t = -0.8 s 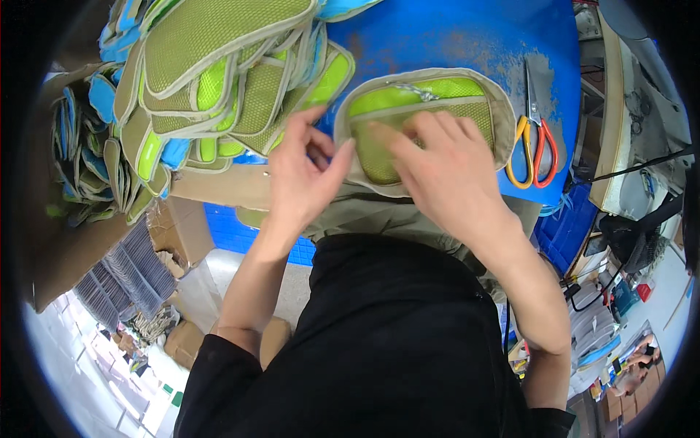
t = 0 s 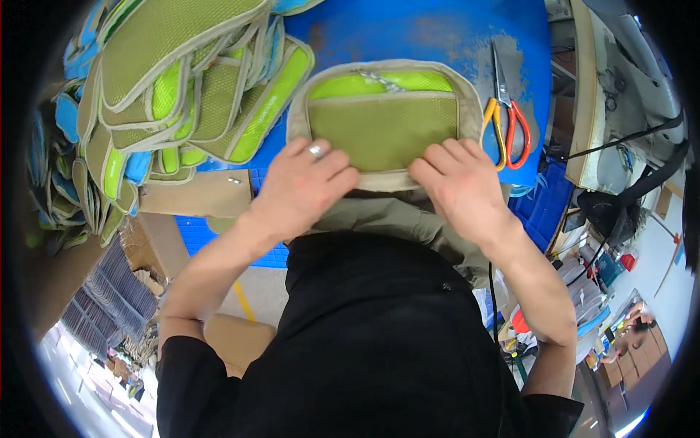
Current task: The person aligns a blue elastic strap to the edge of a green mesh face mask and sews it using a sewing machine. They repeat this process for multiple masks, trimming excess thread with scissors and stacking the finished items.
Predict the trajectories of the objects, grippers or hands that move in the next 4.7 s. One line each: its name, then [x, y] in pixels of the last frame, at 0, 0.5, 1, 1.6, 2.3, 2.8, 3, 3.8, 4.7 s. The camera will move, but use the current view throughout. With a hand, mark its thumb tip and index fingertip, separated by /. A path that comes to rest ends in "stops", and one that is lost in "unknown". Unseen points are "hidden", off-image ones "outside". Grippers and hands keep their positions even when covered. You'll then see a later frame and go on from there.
green mesh pouch with khaki rim: [383, 127] [393, 115] outside hidden hidden hidden hidden hidden hidden
blue and khaki fabric loop: hidden hidden hidden hidden hidden [432, 107] [479, 118] [437, 87] [510, 90]
scissors with red and yellow handles: [503, 112] [503, 112] [503, 112] [503, 112] [503, 112] [503, 112] [503, 112] [503, 112] [668, 223]
left hand: [337, 187]/[347, 178] [343, 182]/[354, 172] [510, 41]/outside unknown
right hand: [431, 185]/[424, 174] [474, 208]/[469, 193] [461, 231]/[464, 211] [454, 249]/[459, 252] [438, 177]/[445, 148] [396, 323]/[398, 281] [491, 300]/[484, 277] [489, 167]/[502, 141] [675, 302]/[650, 137]

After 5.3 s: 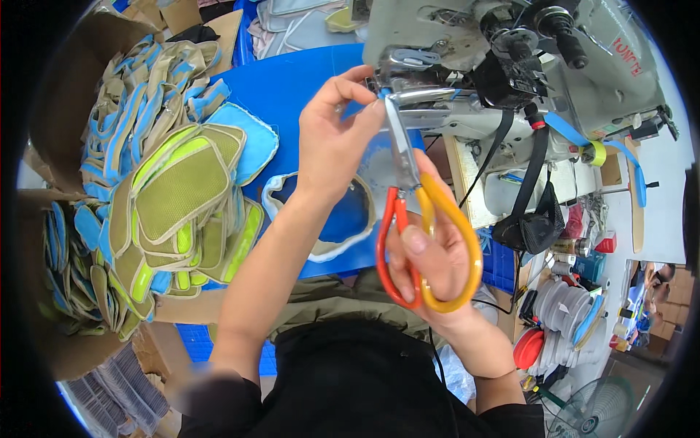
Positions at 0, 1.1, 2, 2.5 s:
blue and khaki fabric loop: [325, 217] [325, 217] [318, 252] [318, 251]
scissors with red and yellow handles: [413, 204] [387, 215] [394, 215] [394, 215]
left hand: [383, 108]/[376, 103] [276, 250]/[269, 239] [266, 170]/[286, 157] [237, 171]/[258, 158]
right hand: [403, 235]/[413, 165] [395, 238]/[400, 213] [360, 316]/[356, 305] [365, 309]/[372, 303]

